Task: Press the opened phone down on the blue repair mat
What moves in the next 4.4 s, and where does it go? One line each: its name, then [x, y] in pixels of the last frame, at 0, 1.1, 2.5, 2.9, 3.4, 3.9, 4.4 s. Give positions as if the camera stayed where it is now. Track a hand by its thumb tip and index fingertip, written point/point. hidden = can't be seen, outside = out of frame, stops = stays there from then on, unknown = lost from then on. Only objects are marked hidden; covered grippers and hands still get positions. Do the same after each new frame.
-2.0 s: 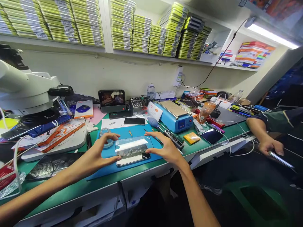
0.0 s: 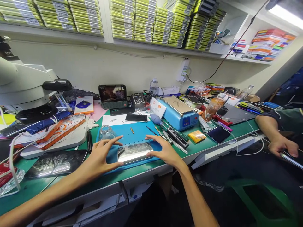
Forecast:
left hand: [120, 159]/[121, 136] [120, 161]/[120, 137] [109, 95]/[103, 104] [125, 160]/[130, 149] [123, 162]/[125, 146] stops

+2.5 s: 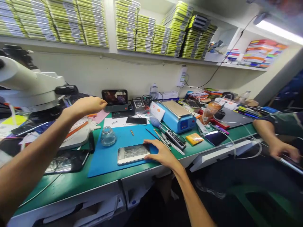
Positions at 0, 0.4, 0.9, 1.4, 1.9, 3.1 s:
left hand: [111, 98]/[105, 106] [124, 159]/[129, 149] [122, 162]/[124, 146] stops

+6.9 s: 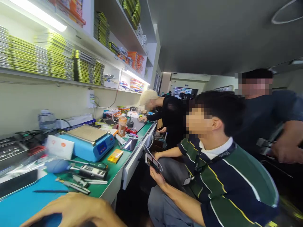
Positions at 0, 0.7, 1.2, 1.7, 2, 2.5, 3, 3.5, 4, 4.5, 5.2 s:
right hand: outside outside outside outside/[14, 224] outside/[14, 221] outside/[19, 215] outside/[23, 206] outside/[21, 207] outside/[18, 210] outside/[17, 212] outside/[17, 213]

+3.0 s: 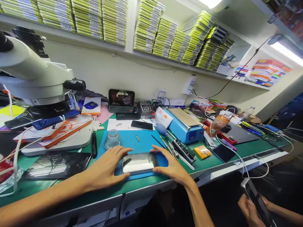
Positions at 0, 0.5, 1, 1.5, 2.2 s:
left hand: [127, 171]/[132, 151] [127, 170]/[132, 153] [125, 128]/[130, 120] [134, 169]/[133, 159] [127, 171]/[129, 154]

